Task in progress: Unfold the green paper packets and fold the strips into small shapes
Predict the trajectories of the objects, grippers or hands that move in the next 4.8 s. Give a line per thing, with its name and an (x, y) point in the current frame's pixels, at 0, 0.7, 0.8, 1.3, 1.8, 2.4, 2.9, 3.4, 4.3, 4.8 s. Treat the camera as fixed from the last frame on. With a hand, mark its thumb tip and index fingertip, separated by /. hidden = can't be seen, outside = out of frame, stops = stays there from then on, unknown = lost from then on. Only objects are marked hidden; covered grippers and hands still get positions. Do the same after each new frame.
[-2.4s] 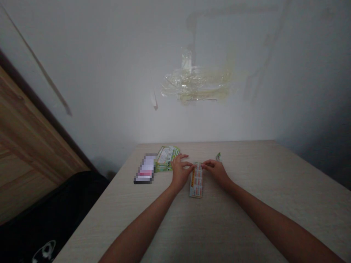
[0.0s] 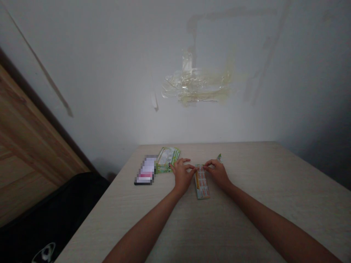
left hand: (197, 169)/(196, 169) (196, 168)/(195, 169) (196, 169)/(196, 169) (196, 169)/(196, 169) (194, 167)/(194, 169) (191, 169)/(190, 163) (195, 176)/(193, 170) (196, 177)/(193, 169) (196, 175)/(193, 167) (196, 174)/(193, 166)
right hand: (204, 165)/(206, 167) (204, 165)/(205, 165) (204, 165)/(205, 166) (205, 165)/(206, 167) (204, 166)/(204, 160) (201, 174)/(197, 172) (202, 173)/(200, 170) (201, 170)/(204, 167) (202, 166)/(203, 164) (203, 168)/(201, 167)

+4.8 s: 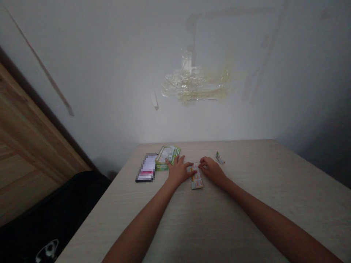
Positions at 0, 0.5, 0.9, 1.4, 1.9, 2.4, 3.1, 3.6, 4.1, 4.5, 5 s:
green and white printed paper leaflet: (196, 175) (196, 176) (197, 176) (196, 175) (197, 176) (195, 172) (195, 172) (195, 172) (193, 168) stops
right hand: (202, 166)/(201, 165) (202, 168)/(200, 165) (201, 169)/(201, 165) (203, 171)/(202, 170) (203, 172)/(201, 171) (202, 171)/(201, 171) (204, 176)/(203, 176) (203, 175)/(201, 174) (201, 174)/(200, 174) (202, 175)/(202, 174) (203, 172)/(201, 169)

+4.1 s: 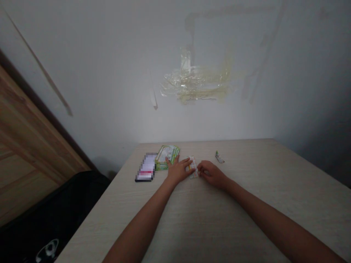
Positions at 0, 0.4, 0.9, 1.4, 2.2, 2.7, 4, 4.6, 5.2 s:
right hand: (201, 173)/(200, 173) (201, 174)/(201, 174) (203, 171)/(201, 168) (203, 171)/(201, 169) (203, 174)/(201, 173) (203, 173)/(201, 168) (201, 169)/(201, 167) (200, 168)/(201, 167) (201, 164)/(200, 164)

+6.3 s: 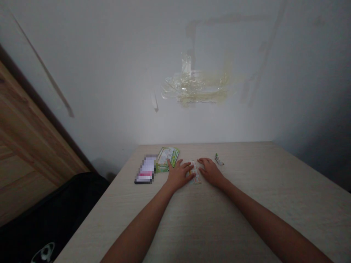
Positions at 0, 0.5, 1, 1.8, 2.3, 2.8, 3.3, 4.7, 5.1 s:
left hand: (196, 175)/(195, 166) (192, 171)/(192, 165) (193, 173)/(191, 169) (193, 171)/(193, 169) (192, 171)/(185, 155) (191, 171)/(190, 165) (192, 172)/(193, 166) (196, 180)/(194, 170) (196, 176)/(194, 170)
right hand: (201, 168)/(198, 160) (198, 176)/(196, 169) (199, 175)/(196, 169) (199, 172)/(198, 172) (205, 166)/(203, 157) (204, 170)/(198, 165) (201, 173)/(197, 170) (201, 171)/(197, 168) (206, 168)/(200, 169)

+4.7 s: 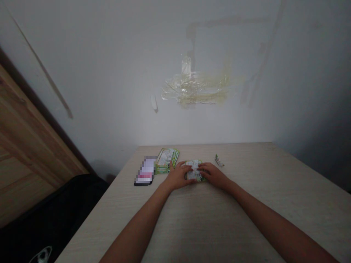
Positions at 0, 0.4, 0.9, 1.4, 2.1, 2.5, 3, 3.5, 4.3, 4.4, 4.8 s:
left hand: (197, 182)/(194, 171) (196, 177)/(195, 172) (193, 171)/(193, 170) (191, 171)/(189, 160) (191, 171)/(193, 167) (192, 172)/(193, 168) (193, 172)/(193, 169) (193, 173)/(193, 170) (194, 175)/(194, 170) stops
right hand: (201, 172)/(197, 170) (206, 169)/(200, 170) (204, 172)/(200, 169) (203, 170)/(201, 163) (200, 171)/(197, 167) (200, 172)/(196, 170) (199, 174)/(197, 173) (199, 173)/(200, 173) (201, 172)/(201, 172) stops

